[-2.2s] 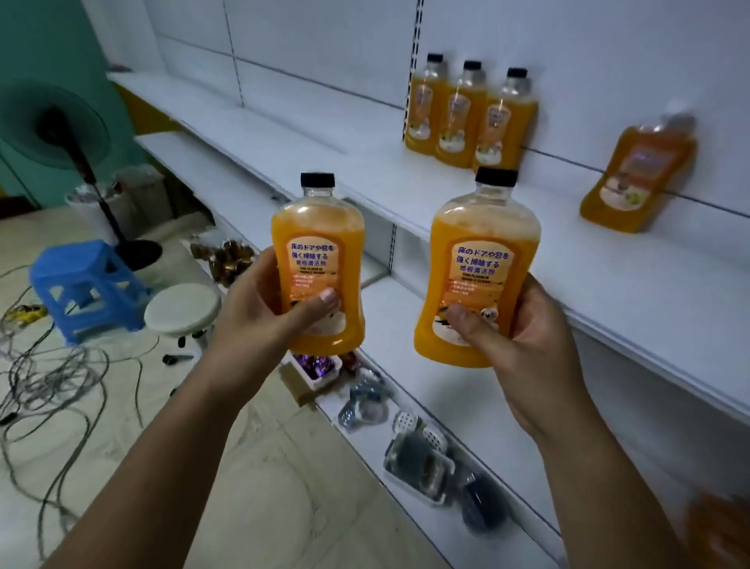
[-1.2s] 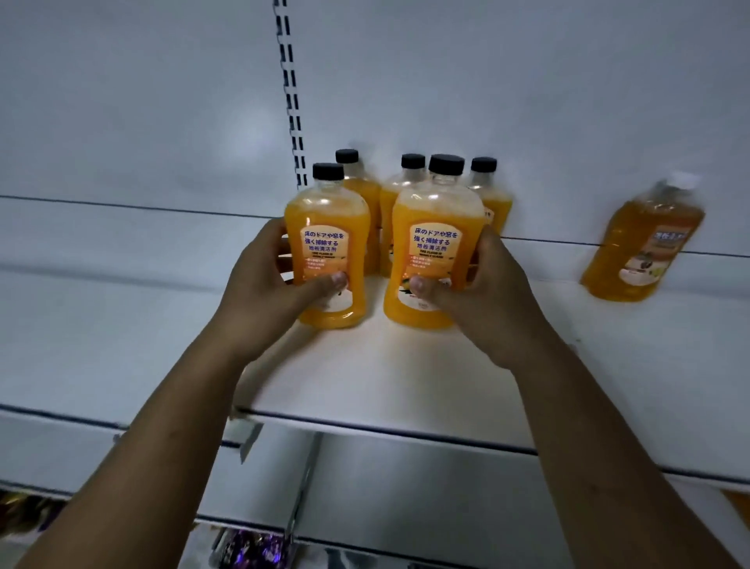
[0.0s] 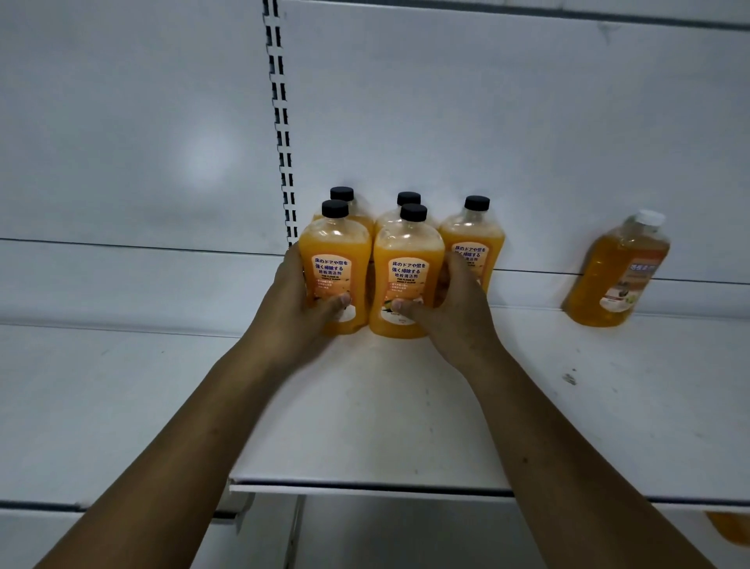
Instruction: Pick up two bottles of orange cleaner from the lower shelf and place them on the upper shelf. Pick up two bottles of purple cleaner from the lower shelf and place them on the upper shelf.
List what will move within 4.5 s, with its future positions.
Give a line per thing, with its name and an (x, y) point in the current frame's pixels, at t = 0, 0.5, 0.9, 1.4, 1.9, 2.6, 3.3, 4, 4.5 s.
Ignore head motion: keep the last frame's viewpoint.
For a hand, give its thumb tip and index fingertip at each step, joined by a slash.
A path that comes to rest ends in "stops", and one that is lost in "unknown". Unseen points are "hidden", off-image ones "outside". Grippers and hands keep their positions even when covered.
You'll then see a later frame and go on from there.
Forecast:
left hand: (346, 295)/(325, 244) (350, 292)/(327, 240) (338, 328)/(294, 257) (562, 534)/(515, 425) outside outside outside outside outside
right hand: (391, 294)/(426, 254) (393, 295)/(430, 252) (414, 309)/(459, 257) (639, 527)/(647, 440) outside outside outside outside outside

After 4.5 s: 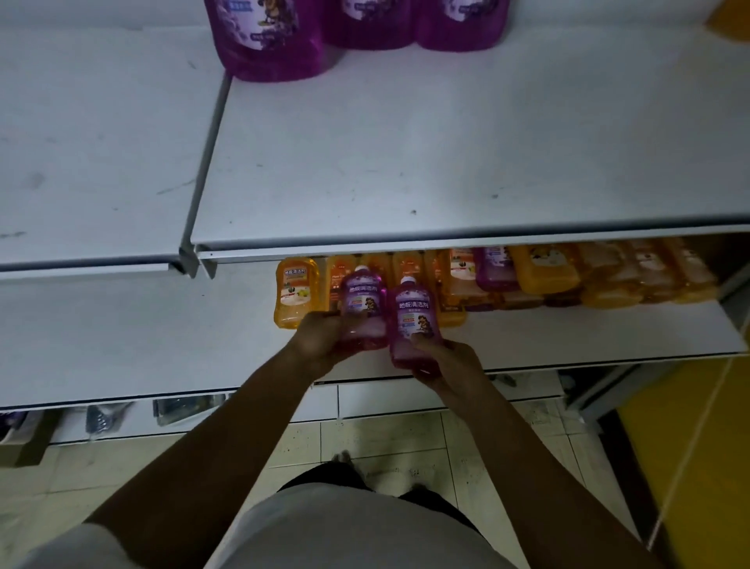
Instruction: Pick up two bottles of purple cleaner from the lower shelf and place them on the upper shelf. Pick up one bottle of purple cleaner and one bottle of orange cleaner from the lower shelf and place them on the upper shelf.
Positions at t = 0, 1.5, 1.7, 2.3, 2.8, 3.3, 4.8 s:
purple cleaner bottle with white cap: (364, 309) outside outside outside outside outside outside
purple cleaner bottle with white cap: (414, 323) outside outside outside outside outside outside
purple cleaner bottle with white cap: (496, 267) (496, 267) (496, 267) (496, 267) (496, 267) (496, 267) (501, 249)
left hand: (372, 324)/(364, 304) outside outside outside outside outside (525, 261)/(508, 256)
right hand: (409, 347)/(414, 341) outside outside (507, 6)/outside (471, 9)/outside (489, 3)/outside (555, 263)/(543, 273)

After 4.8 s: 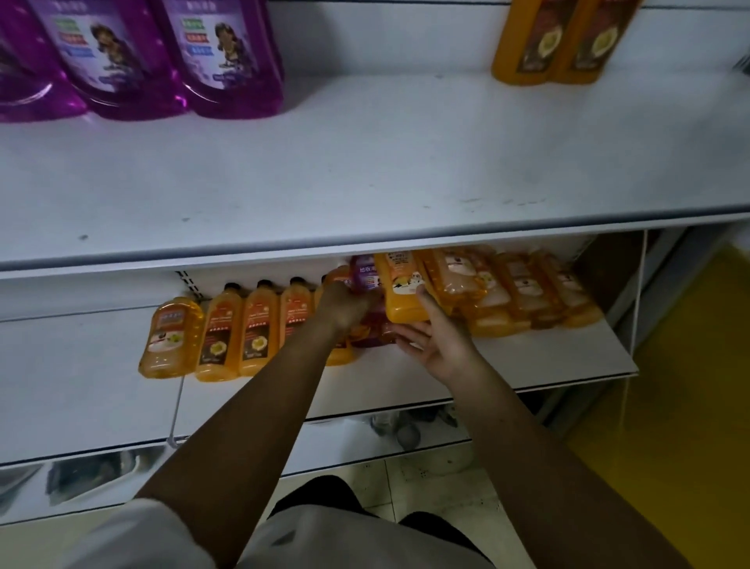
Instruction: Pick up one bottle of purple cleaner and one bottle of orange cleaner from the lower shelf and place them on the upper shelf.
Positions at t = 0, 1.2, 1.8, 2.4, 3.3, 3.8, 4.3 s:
purple cleaner bottle with white cap: (368, 282) (287, 354) outside outside outside outside outside
wide orange cleaner bottle with black cap: (404, 285) (380, 354) (407, 342) outside outside outside hidden
left hand: (389, 293)/(378, 288) (305, 395)/(301, 347) (60, 537)/outside outside outside outside unknown
right hand: (411, 292)/(412, 304) (378, 413)/(375, 356) (366, 434)/(386, 339) outside outside/(81, 25) outside unknown

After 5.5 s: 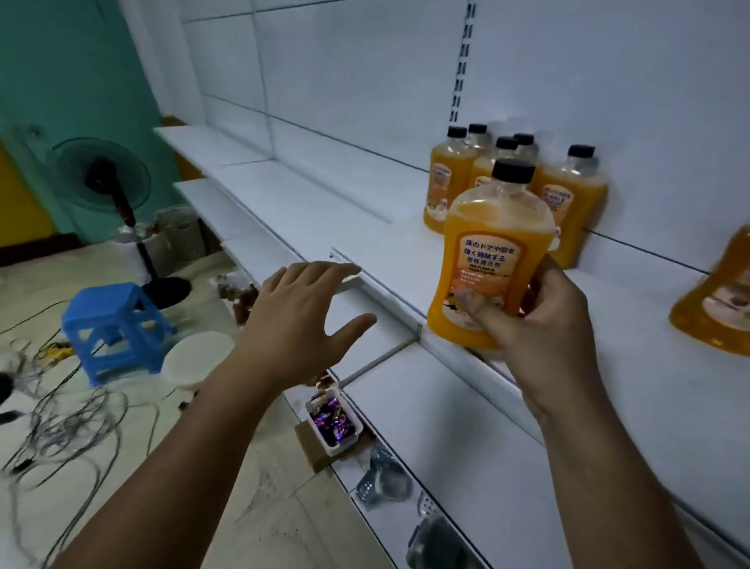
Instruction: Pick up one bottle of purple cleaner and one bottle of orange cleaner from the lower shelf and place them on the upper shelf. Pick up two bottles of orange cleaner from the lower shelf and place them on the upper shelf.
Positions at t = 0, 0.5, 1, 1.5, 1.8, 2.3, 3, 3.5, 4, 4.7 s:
wide orange cleaner bottle with black cap: (490, 260) (508, 215) (538, 216) (541, 218) (541, 218) (551, 218) stops
left hand: (374, 313)/(356, 268) (412, 244)/(417, 221) (428, 247)/(435, 230) (425, 251)/(429, 243) (425, 252)/(430, 242) (424, 248)/(425, 238) outside unknown
right hand: (453, 292)/(484, 261) (474, 225)/(531, 205) (510, 219)/(565, 202) (513, 223)/(576, 203) (513, 224)/(577, 205) (516, 244)/(563, 231) unknown

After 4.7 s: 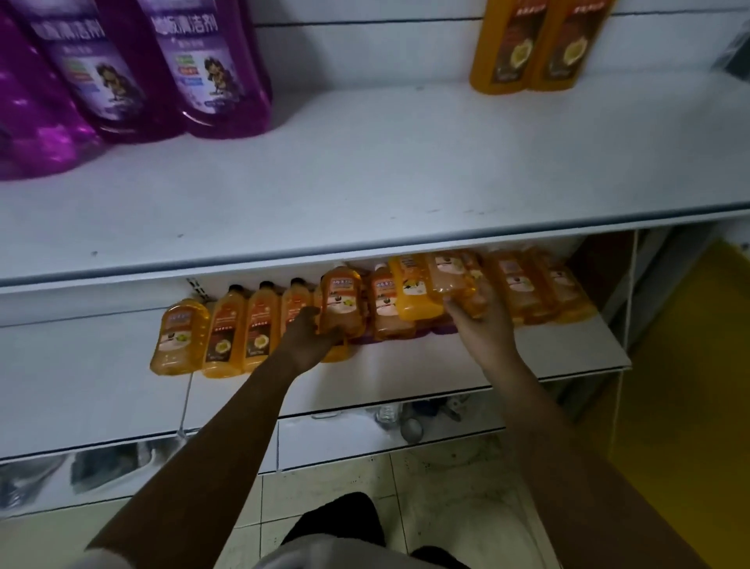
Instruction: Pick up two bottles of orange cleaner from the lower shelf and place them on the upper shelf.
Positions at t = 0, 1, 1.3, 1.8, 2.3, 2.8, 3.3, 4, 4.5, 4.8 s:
clear amber cleaner bottle with white cap: (342, 302) (324, 335) (279, 387) outside hidden hidden outside outside outside outside
clear amber cleaner bottle with white cap: (450, 277) (451, 322) (397, 356) (239, 438) outside outside outside outside outside outside
left hand: (348, 327)/(327, 312) (325, 347)/(322, 336) (295, 419)/(292, 382) outside unknown
right hand: (440, 293)/(465, 276) (453, 320)/(445, 320) (401, 429)/(386, 363) outside/(214, 465) unknown

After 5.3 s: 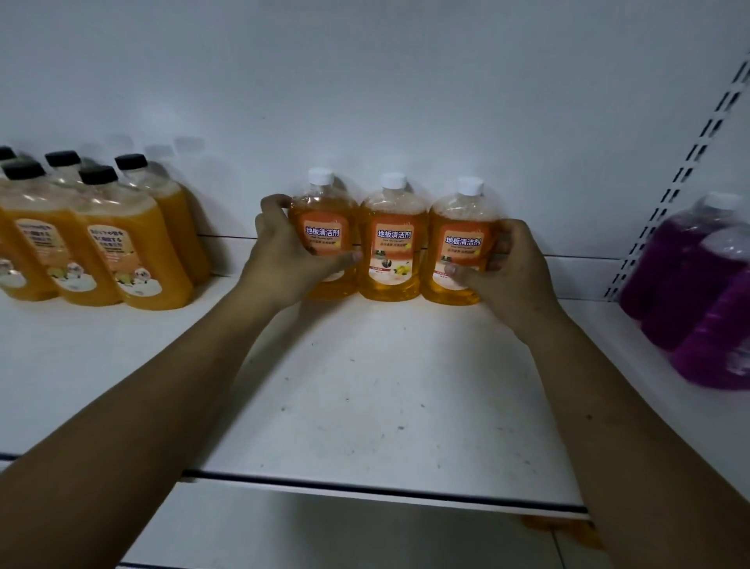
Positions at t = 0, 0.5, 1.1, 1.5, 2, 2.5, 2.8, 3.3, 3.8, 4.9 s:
slim orange cleaner bottle with black cap: (585, 494) (585, 494) (585, 494) (585, 494) (585, 494) (585, 494) (585, 494) (590, 502) (595, 543) outside
slim orange cleaner bottle with black cap: (656, 492) (656, 492) (656, 492) (656, 492) (656, 492) (656, 492) (656, 492) (667, 524) (664, 535) outside
left hand: (369, 257)/(297, 199) (370, 259)/(297, 202) (326, 301)/(309, 238) outside/(586, 448) outside outside/(659, 559) (611, 546)/(584, 508) (655, 550)/(620, 526) outside/(614, 549) outside
right hand: (444, 266)/(482, 224) (442, 268)/(484, 225) (463, 297)/(497, 259) outside/(743, 513) outside outside outside/(729, 557) outside/(693, 557) (686, 568)/(687, 557) outside

